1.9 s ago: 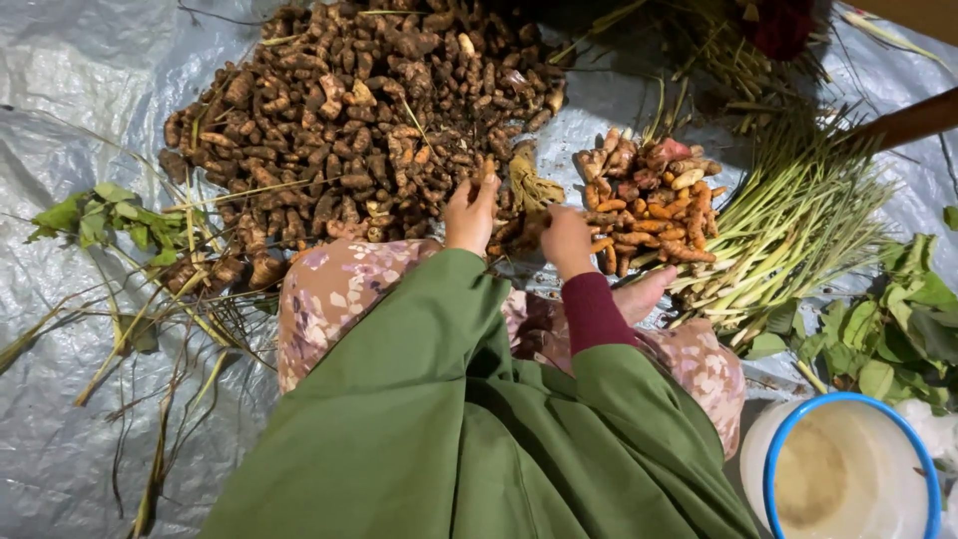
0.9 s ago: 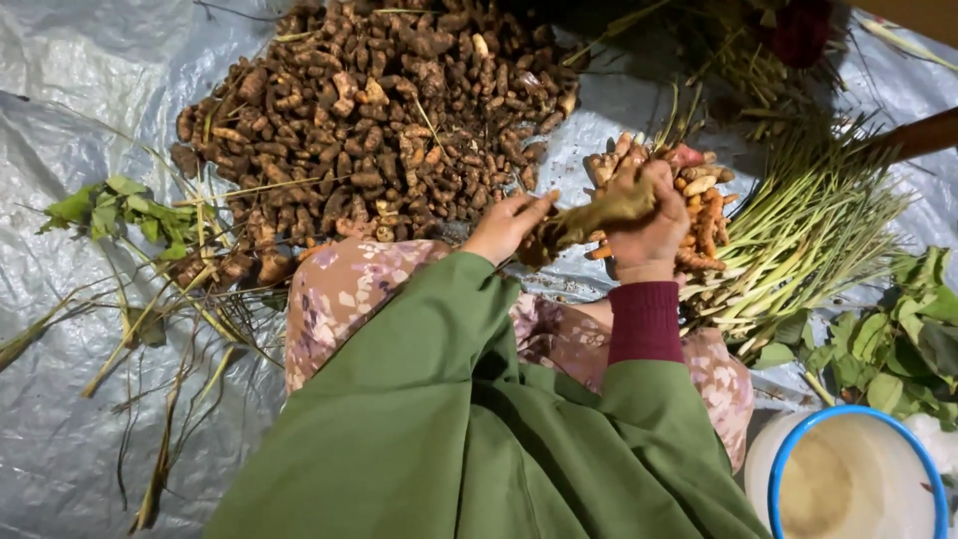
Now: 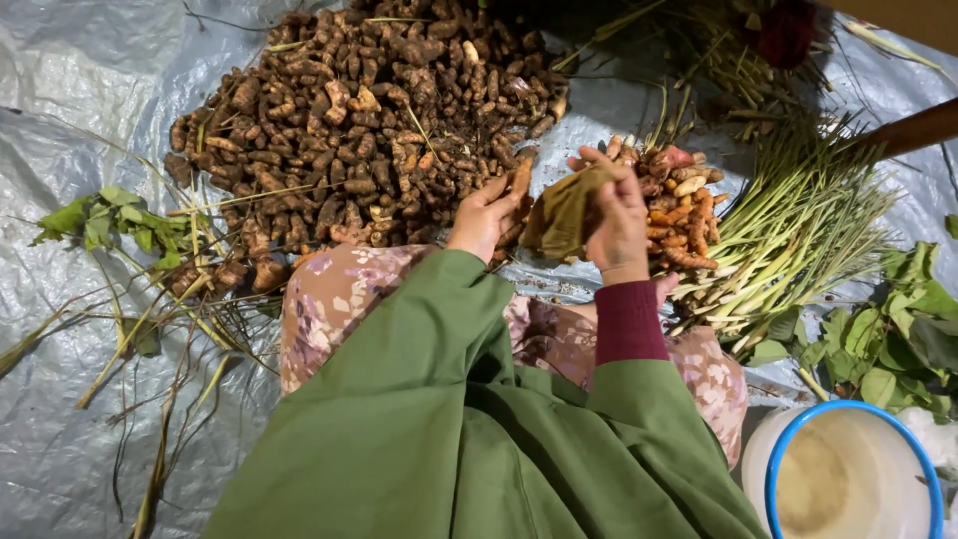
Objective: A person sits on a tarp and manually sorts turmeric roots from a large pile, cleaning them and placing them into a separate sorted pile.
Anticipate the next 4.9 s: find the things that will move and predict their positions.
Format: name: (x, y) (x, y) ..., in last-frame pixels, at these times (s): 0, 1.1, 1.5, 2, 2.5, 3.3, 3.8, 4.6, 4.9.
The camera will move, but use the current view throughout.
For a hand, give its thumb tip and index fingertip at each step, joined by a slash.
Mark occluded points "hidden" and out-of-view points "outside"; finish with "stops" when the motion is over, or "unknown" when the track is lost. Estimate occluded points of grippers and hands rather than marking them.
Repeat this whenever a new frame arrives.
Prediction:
olive-brown wiping cloth: (564, 213) (560, 234) (544, 233) (543, 225) (550, 227) (554, 236) (544, 232) (549, 231) (530, 227)
tapered orange turmeric root: (519, 181) (550, 197) (548, 202) (546, 209) (543, 217) (548, 209) (535, 215) (519, 180) (523, 186)
left hand: (515, 201)/(507, 182) (533, 212)/(537, 199) (536, 215)/(542, 229) (530, 206)/(536, 202) (541, 224)/(543, 242) (534, 213)/(530, 222) (518, 197)/(514, 243) (520, 196)/(499, 158) (539, 222)/(526, 200)
right hand: (607, 186)/(601, 182) (597, 179)/(590, 180) (546, 191)/(553, 190) (549, 198)/(541, 194) (571, 186)/(561, 185) (589, 179)/(586, 172) (576, 187)/(561, 196) (581, 181)/(574, 167) (530, 203)/(534, 199)

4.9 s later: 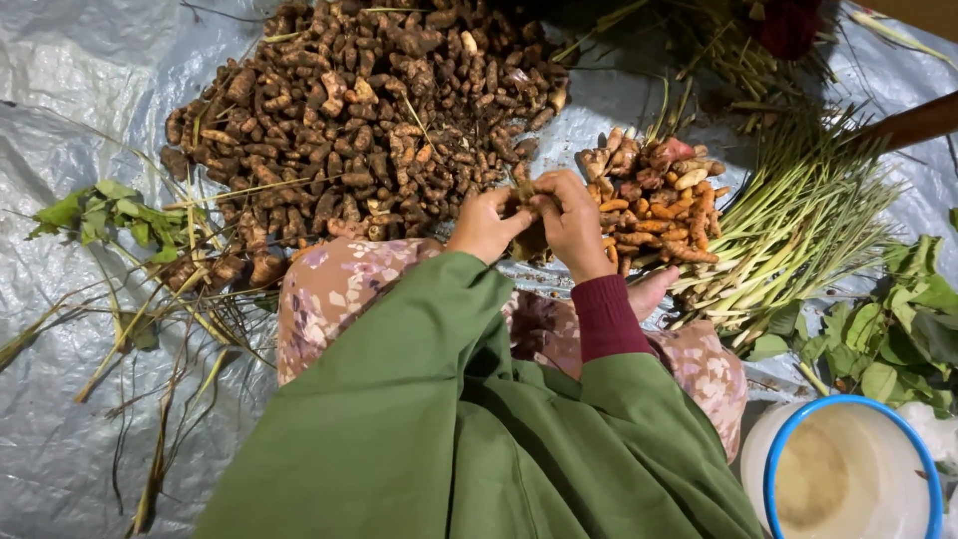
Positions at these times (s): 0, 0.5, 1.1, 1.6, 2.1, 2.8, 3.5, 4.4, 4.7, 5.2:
olive-brown wiping cloth: (528, 222) (537, 224) (524, 223) (555, 237) (543, 239) (529, 242) (541, 229) (506, 202) (535, 214) (524, 214)
tapered orange turmeric root: (521, 180) (521, 206) (531, 203) (539, 201) (608, 202) (620, 204) stops
knobbly brown turmeric root: hidden hidden hidden hidden hidden hidden hidden (487, 193) (524, 211) (522, 202)
left hand: (537, 216)/(524, 194) (516, 191)/(518, 188) (510, 197)/(512, 204) (526, 207)/(528, 218) (596, 214)/(588, 192) (436, 162)/(423, 132) (429, 174)/(406, 142) (501, 190)/(500, 188) (524, 211)/(528, 205) (520, 206)/(527, 210)
right hand: (528, 197)/(532, 193) (542, 193)/(538, 186) (524, 203)/(525, 187) (613, 192)/(612, 189) (532, 220)/(520, 223) (557, 245)/(548, 224) (545, 203)/(572, 183) (506, 200)/(507, 167) (550, 180)/(548, 175) (535, 191)/(531, 182)

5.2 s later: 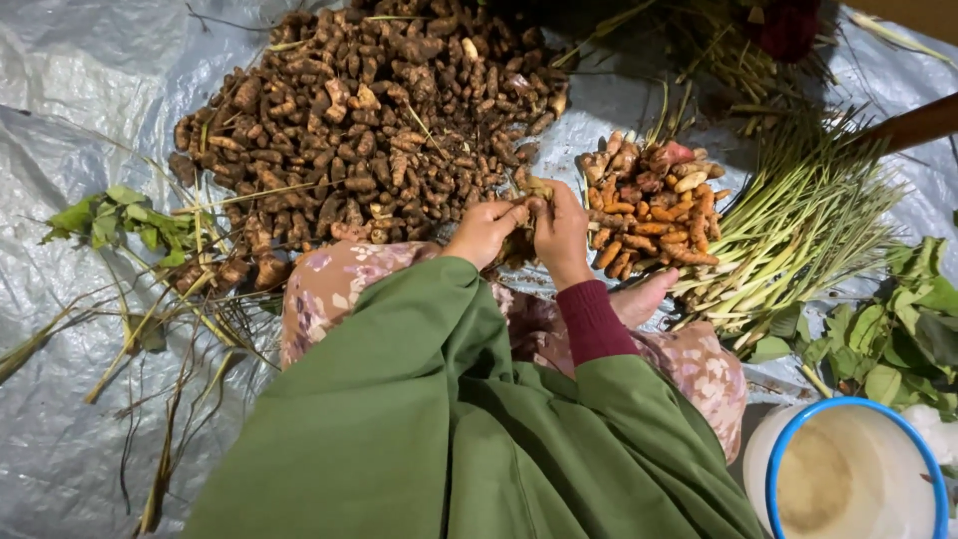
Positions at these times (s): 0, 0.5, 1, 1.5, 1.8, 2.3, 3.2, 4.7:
olive-brown wiping cloth: (522, 219) (527, 225) (546, 242) (548, 227) (546, 229) (554, 235) (515, 237) (529, 222)
knobbly brown turmeric root: (521, 207) (526, 207) (531, 208) (537, 217) (522, 195) (546, 215) (502, 189) (516, 208)
left hand: (520, 211)/(526, 215) (511, 206)/(512, 199) (530, 215)/(532, 204) (526, 218)/(535, 204) (517, 197)/(523, 199) (532, 222)/(541, 213) (513, 199)/(495, 175) (527, 219)/(520, 200)
right hand: (533, 196)/(529, 187) (535, 199)/(526, 169) (598, 186)/(584, 182) (564, 186)/(559, 181) (575, 185)/(559, 174) (591, 183)/(583, 184) (520, 213)/(523, 199) (532, 199)/(531, 182)

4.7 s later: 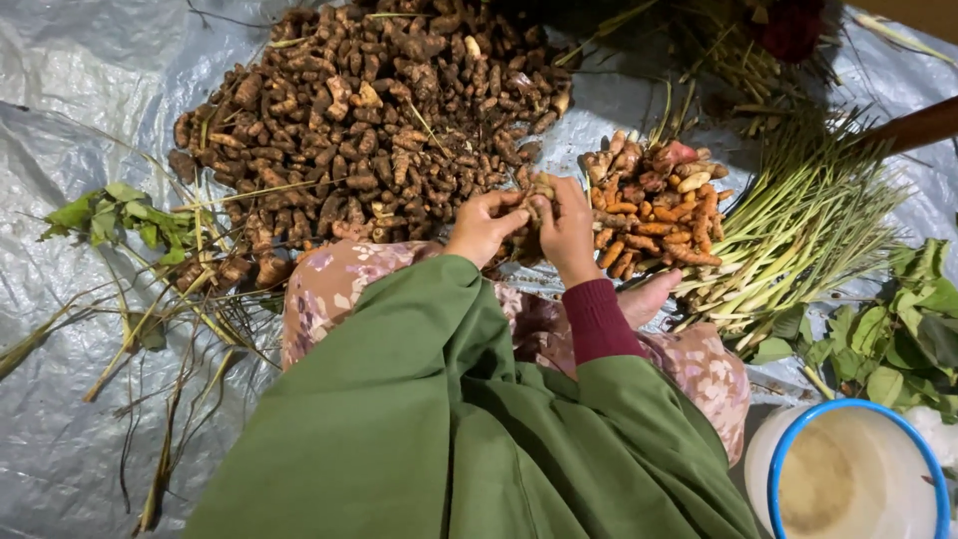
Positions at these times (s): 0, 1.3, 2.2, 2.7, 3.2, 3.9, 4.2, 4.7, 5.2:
olive-brown wiping cloth: (530, 219) (531, 222) (548, 236) (532, 231) (527, 226) (541, 237) (522, 230) (541, 234) (536, 234)
knobbly brown turmeric root: (516, 205) (515, 204) (525, 206) (526, 213) (517, 210) (529, 215) (520, 188) (536, 205) (516, 204)
left hand: (528, 216)/(520, 197) (526, 215)/(522, 202) (524, 209)/(525, 198) (523, 213)/(529, 211) (523, 215)/(516, 206) (524, 220)/(533, 207) (514, 202)/(515, 186) (531, 223)/(534, 200) (524, 213)/(512, 153)
right hand: (533, 196)/(532, 178) (532, 195)/(536, 185) (592, 182)/(569, 177) (548, 186)/(543, 180) (529, 193)/(533, 188) (561, 188)/(555, 203) (523, 206)/(534, 172) (574, 179)/(562, 184) (561, 188)/(560, 197)

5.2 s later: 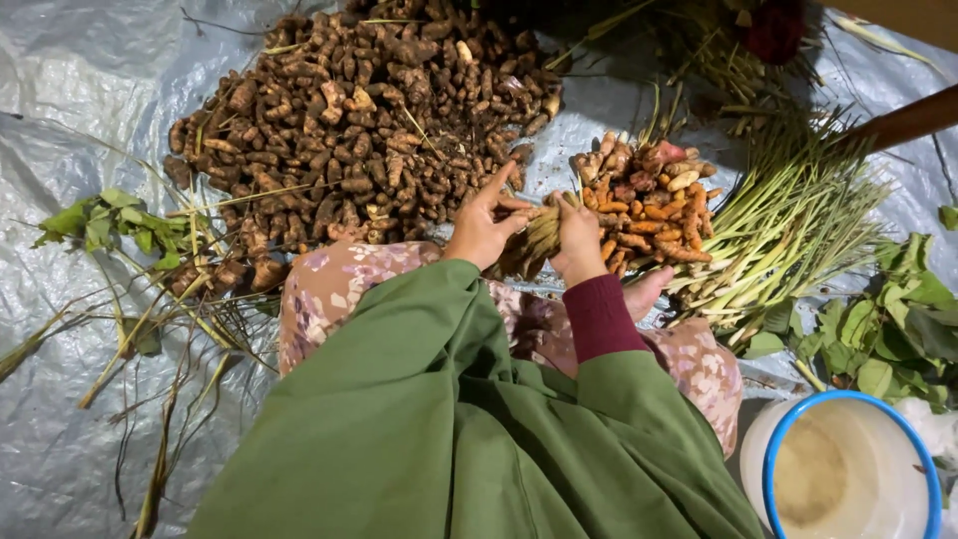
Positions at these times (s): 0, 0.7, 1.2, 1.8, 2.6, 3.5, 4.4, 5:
olive-brown wiping cloth: (536, 237) (539, 239) (545, 224) (578, 205) (557, 220) (559, 234) (551, 259) (559, 230)
small orange turmeric root: hidden hidden hidden (563, 224) (533, 209) (554, 211) (551, 221) hidden
left hand: (524, 215)/(512, 157) (531, 212)/(525, 213) (581, 259)/(585, 253) (552, 231)/(551, 227) (528, 213)/(529, 211) (535, 218)/(536, 218) (515, 212)/(508, 199) (387, 155)/(376, 151)
right hand: (560, 191)/(559, 200) (560, 187)/(556, 191) (572, 184)/(586, 206) (629, 187)/(602, 183) (592, 175)/(555, 172) (589, 186)/(571, 189) (561, 215)/(559, 213) (591, 203)/(601, 200)

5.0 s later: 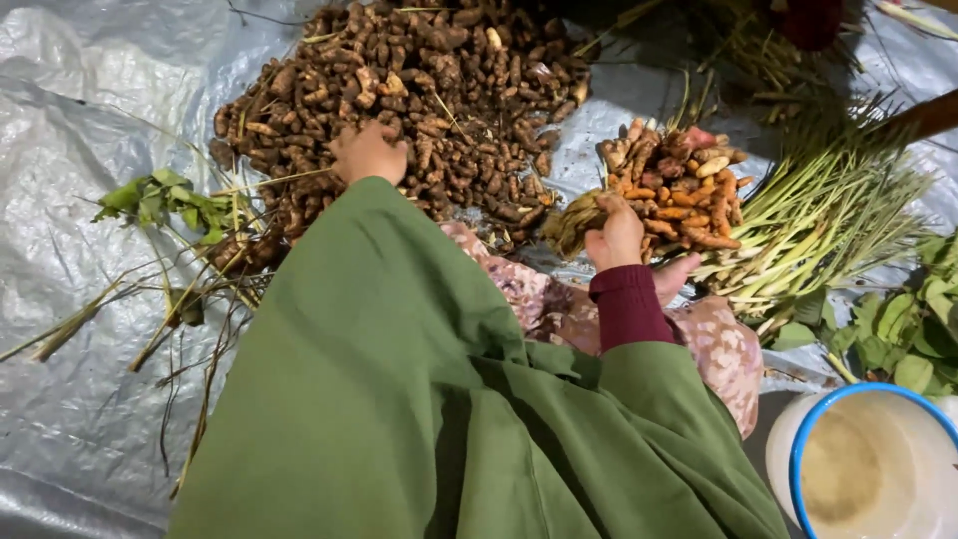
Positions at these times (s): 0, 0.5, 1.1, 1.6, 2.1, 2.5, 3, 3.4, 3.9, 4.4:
olive-brown wiping cloth: (575, 222) (569, 218) (559, 206) (587, 210) (586, 216) (575, 224) (564, 224) (564, 223) (607, 212) (620, 212)
left hand: (403, 145)/(392, 141) (395, 124)/(394, 157) (480, 164)/(473, 158) (402, 144)/(394, 137) (379, 130)/(366, 95) (405, 102)/(411, 93) (432, 134)/(428, 129) (446, 154)/(453, 153) (493, 272)/(524, 244) (522, 254)/(542, 246)
right hand: (607, 194)/(618, 190) (602, 196)/(616, 199) (624, 181)/(614, 177) (650, 179)/(626, 179) (637, 189)/(627, 183) (613, 196)/(605, 193) (603, 186)/(600, 187) (608, 193)/(601, 192) (672, 198)/(664, 195) (687, 185)/(682, 190)

